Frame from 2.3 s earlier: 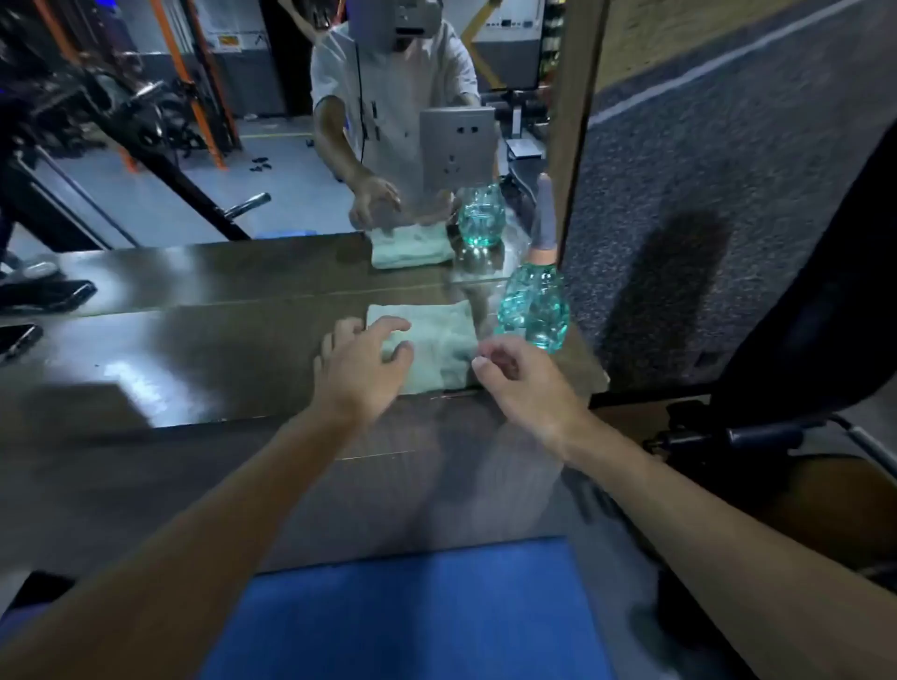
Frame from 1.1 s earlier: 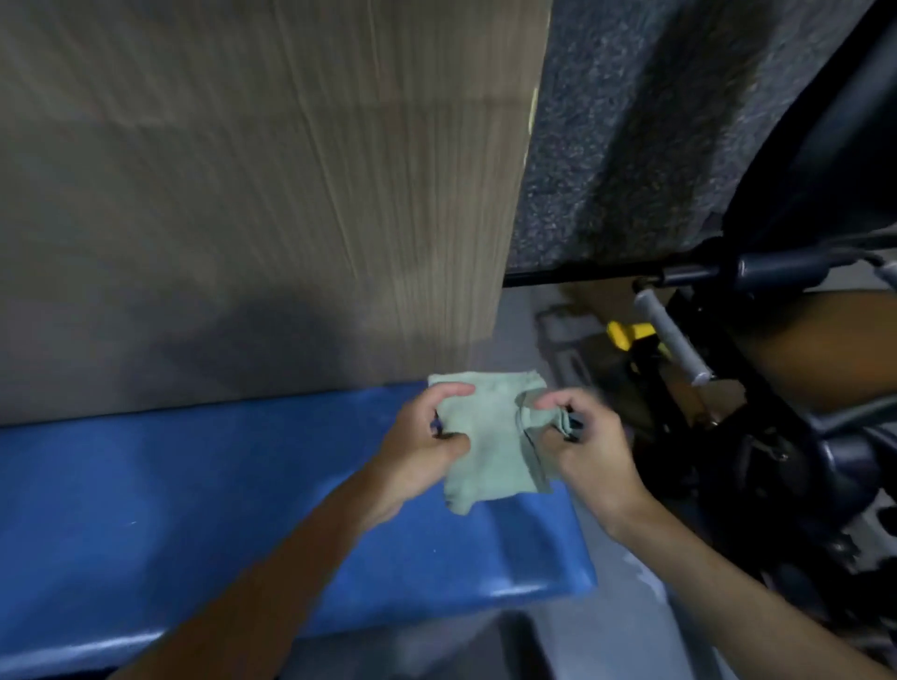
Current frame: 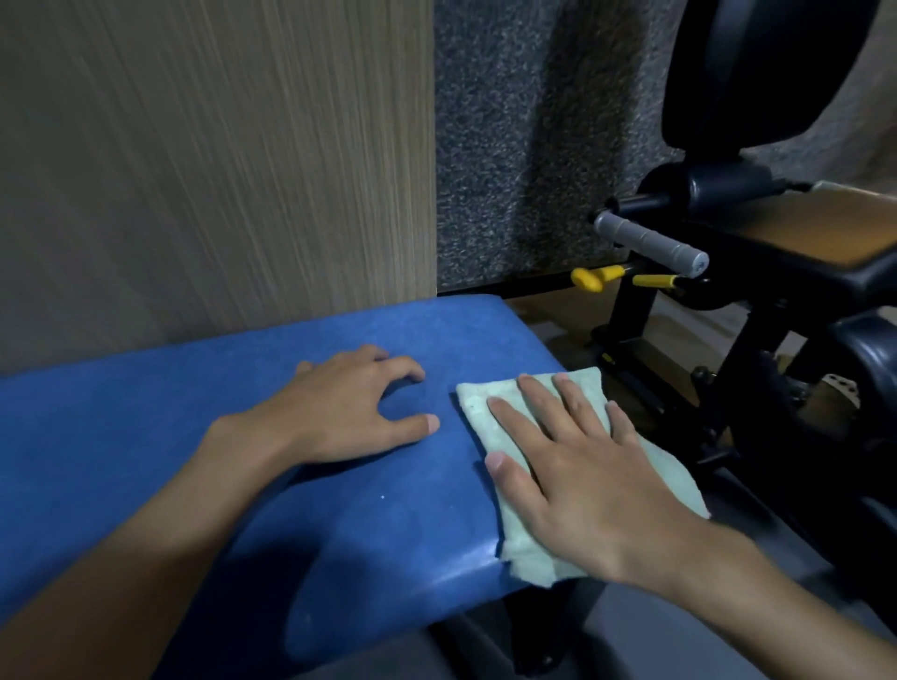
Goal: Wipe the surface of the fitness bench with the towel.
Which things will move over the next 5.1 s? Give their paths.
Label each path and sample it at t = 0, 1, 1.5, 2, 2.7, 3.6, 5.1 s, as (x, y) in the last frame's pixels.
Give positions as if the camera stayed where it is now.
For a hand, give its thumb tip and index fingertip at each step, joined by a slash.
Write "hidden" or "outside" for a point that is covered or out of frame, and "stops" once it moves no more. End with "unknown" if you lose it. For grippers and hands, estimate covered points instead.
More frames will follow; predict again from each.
light green towel: (568, 470) (542, 422) (535, 426) (467, 317) (509, 430) (485, 462) (445, 410)
left hand: (443, 423)/(426, 380) (440, 424)/(410, 382) (403, 438)/(408, 380) (377, 437)/(388, 371) (376, 439)/(373, 375) (361, 428)/(366, 372) (323, 462)/(328, 389)
right hand: (499, 453)/(490, 388) (482, 408)/(487, 362) (468, 413)/(473, 364) (417, 307)/(431, 292) (433, 419)/(436, 368) (403, 459)/(417, 392) (378, 405)/(385, 356)

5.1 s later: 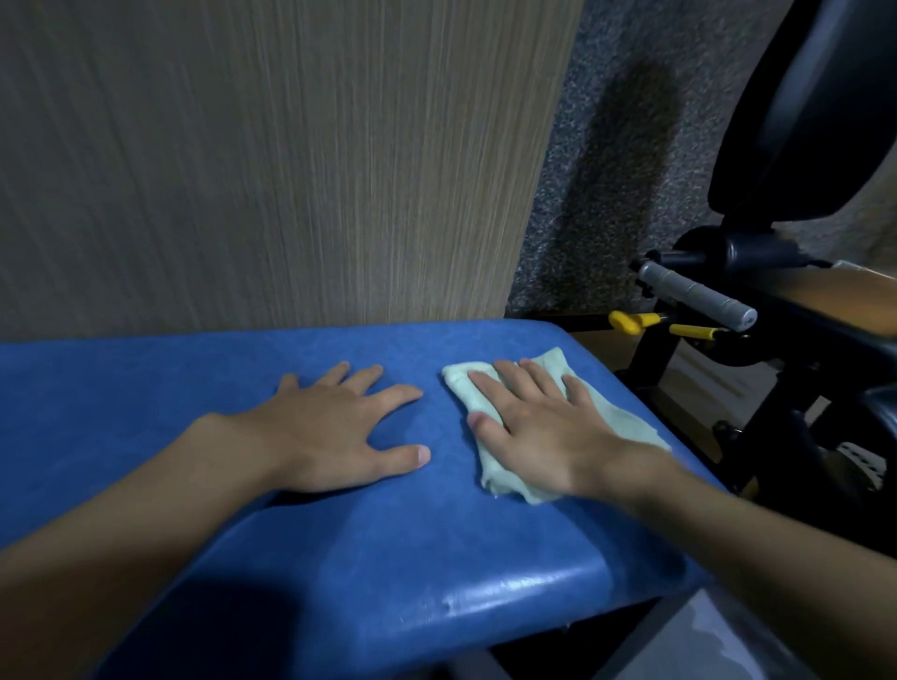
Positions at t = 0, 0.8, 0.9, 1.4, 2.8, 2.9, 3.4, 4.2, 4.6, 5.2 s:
light green towel: (535, 423) (521, 420) (537, 465) (500, 401) (530, 506) (523, 485) (443, 480) (449, 445) (420, 347) (438, 529)
left hand: (432, 458)/(420, 390) (408, 457)/(412, 391) (404, 452)/(407, 392) (397, 456)/(401, 393) (344, 515)/(372, 429) (343, 524)/(372, 425) (297, 462)/(309, 438) (288, 506)/(321, 425) (291, 504)/(324, 419) (280, 504)/(309, 423)
right hand: (475, 410)/(473, 366) (454, 401)/(463, 364) (461, 443)/(469, 394) (440, 383)/(452, 349) (480, 440)/(478, 403) (479, 413)/(486, 389) (457, 550)/(482, 501) (397, 446)/(413, 391) (377, 341)/(395, 321) (391, 548)/(405, 443)

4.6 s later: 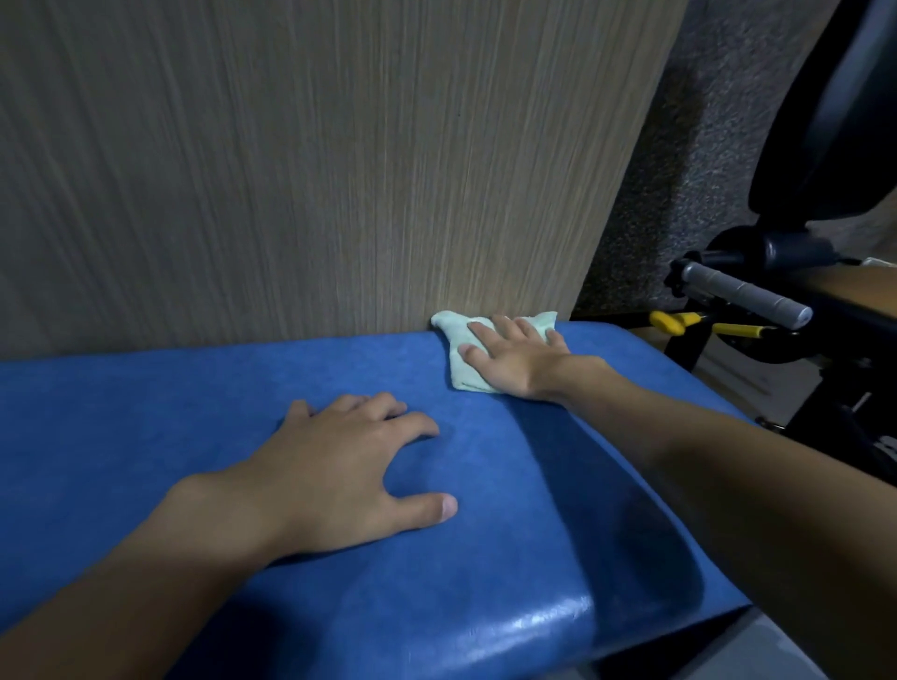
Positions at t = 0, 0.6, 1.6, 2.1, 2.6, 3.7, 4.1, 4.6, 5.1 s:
light green towel: (502, 351) (603, 527) (529, 444) (524, 446) (465, 356) (444, 349) (499, 497) (440, 398) (430, 398)
left hand: (458, 506)/(443, 423) (454, 506)/(431, 427) (440, 514)/(412, 420) (419, 519)/(400, 424) (406, 496)/(390, 421) (377, 514)/(379, 431) (359, 515)/(359, 435) (353, 523)/(355, 441) (334, 521)/(342, 442)
right hand: (464, 346)/(471, 325) (583, 546)/(538, 445) (487, 446)/(482, 393) (482, 449)/(476, 394) (429, 353)/(436, 331) (408, 346)/(418, 325) (449, 507)/(444, 431) (399, 398)/(405, 361) (387, 400)/(398, 362)

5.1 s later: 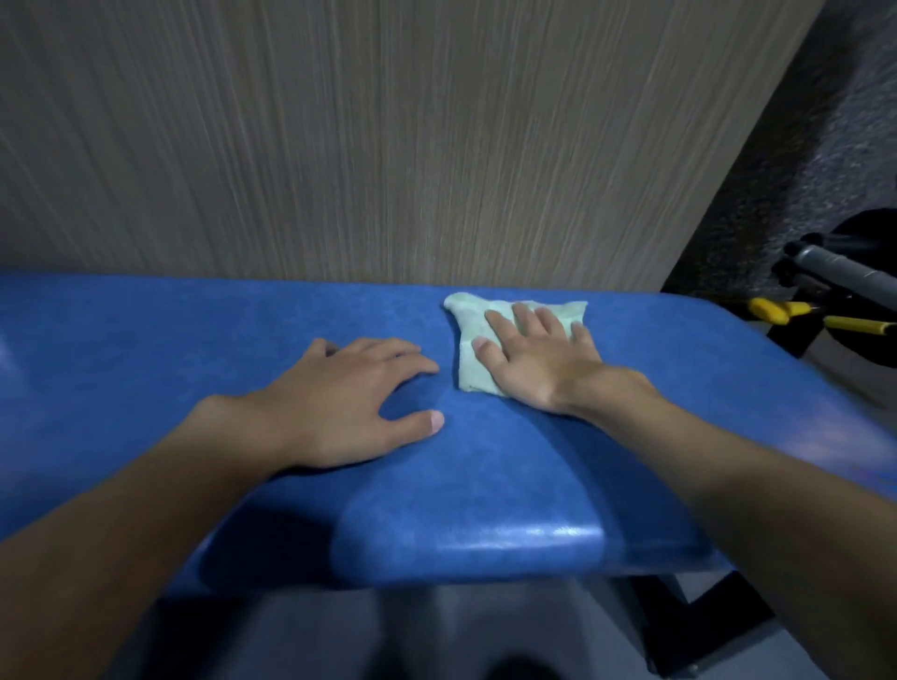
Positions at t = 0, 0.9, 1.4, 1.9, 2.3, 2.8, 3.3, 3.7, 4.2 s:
light green towel: (517, 345) (524, 391) (499, 311) (538, 486) (487, 347) (484, 328) (504, 467) (469, 323) (474, 371)
left hand: (445, 417)/(443, 367) (585, 403)/(566, 354) (542, 319)/(530, 292) (623, 507)/(587, 413) (531, 361)/(520, 324) (529, 342)/(515, 309) (578, 480)/(554, 399) (518, 334)/(501, 299) (531, 386)/(514, 338)
right hand: (481, 340)/(489, 311) (622, 386)/(605, 359) (615, 389)/(599, 354) (616, 377)/(599, 357) (596, 378)/(578, 351) (588, 383)/(577, 351) (592, 384)/(582, 361) (585, 392)/(570, 353) (580, 395)/(570, 355)

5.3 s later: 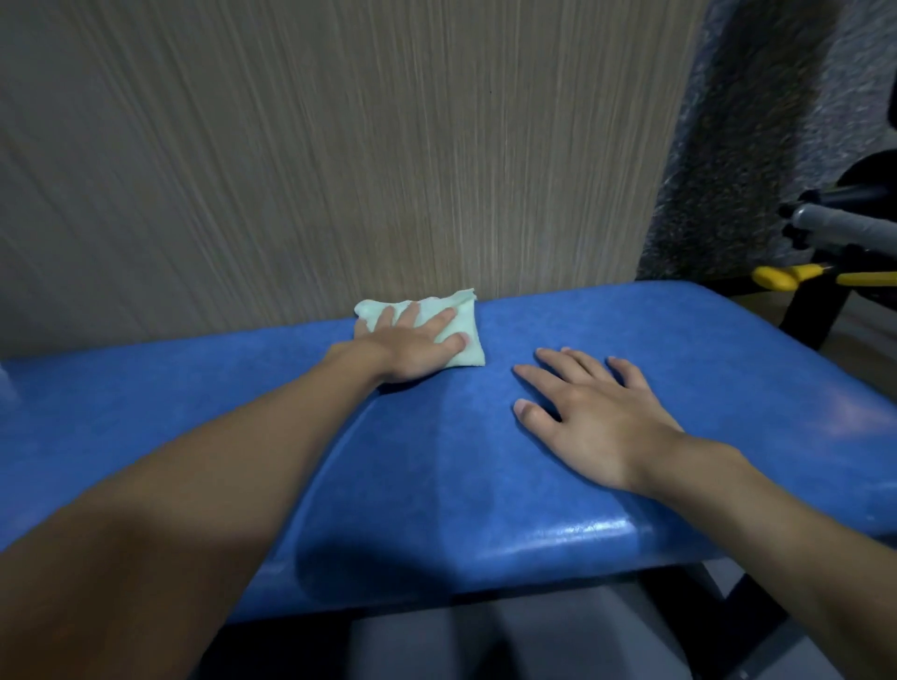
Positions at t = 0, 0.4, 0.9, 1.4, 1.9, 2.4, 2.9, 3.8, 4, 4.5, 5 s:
light green towel: (422, 331) (418, 458) (412, 353) (403, 379) (391, 463) (389, 326) (375, 468) (363, 330) (353, 374) (325, 451) (352, 333)
left hand: (464, 336)/(451, 308) (478, 474)/(470, 402) (452, 358)/(447, 324) (450, 385)/(441, 344) (454, 472)/(443, 402) (427, 328)/(420, 304) (434, 481)/(429, 409) (400, 336)/(396, 312) (398, 384)/(398, 345) (376, 462)/(382, 397) (388, 335)/(387, 311)
right hand: (517, 397)/(514, 360) (519, 391)/(512, 361) (505, 383)/(500, 350) (503, 385)/(499, 351) (482, 388)/(478, 356) (484, 392)/(477, 355) (485, 393)/(479, 361) (462, 400)/(458, 363) (463, 399)/(459, 364) (433, 401)/(440, 372) (426, 407)/(435, 370)

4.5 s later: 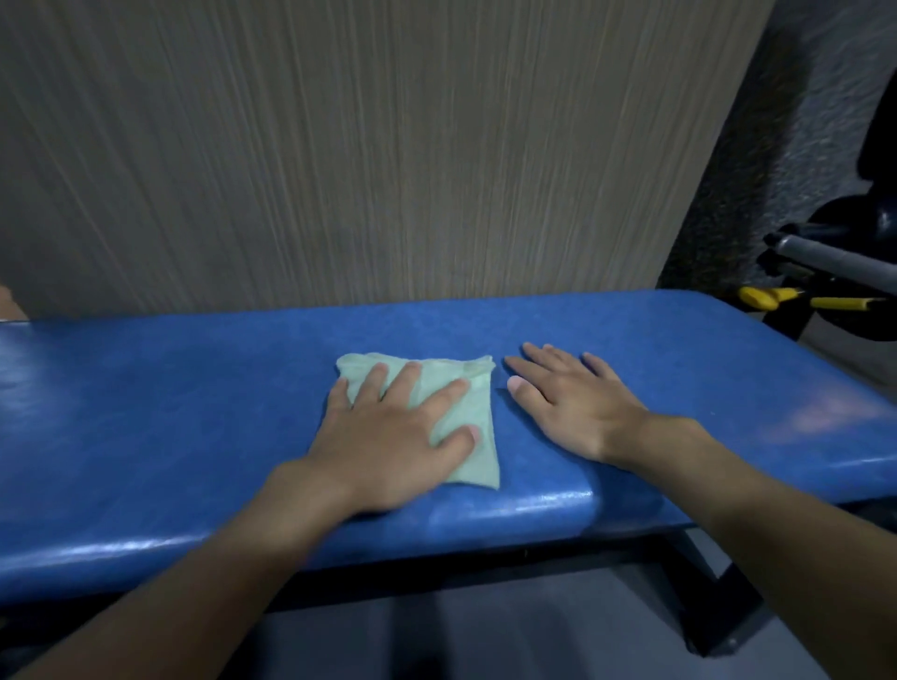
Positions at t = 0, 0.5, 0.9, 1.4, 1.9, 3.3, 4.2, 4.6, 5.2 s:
light green towel: (415, 418) (407, 317) (409, 424) (402, 358) (393, 355) (357, 439) (353, 342) (329, 475) (336, 320)
left hand: (470, 427)/(463, 372) (446, 320)/(436, 300) (466, 436)/(459, 377) (444, 363)/(438, 329) (435, 360)/(431, 328) (412, 454)/(418, 387) (392, 348)/(390, 321) (380, 494)/(399, 410) (373, 322)/(370, 302)
right hand: (513, 377)/(506, 354) (507, 382)/(502, 353) (505, 385)/(503, 354) (500, 376)/(497, 345) (499, 377)/(495, 347) (471, 377)/(469, 354) (443, 374)/(443, 347) (439, 370)/(440, 346) (429, 379)/(427, 348)

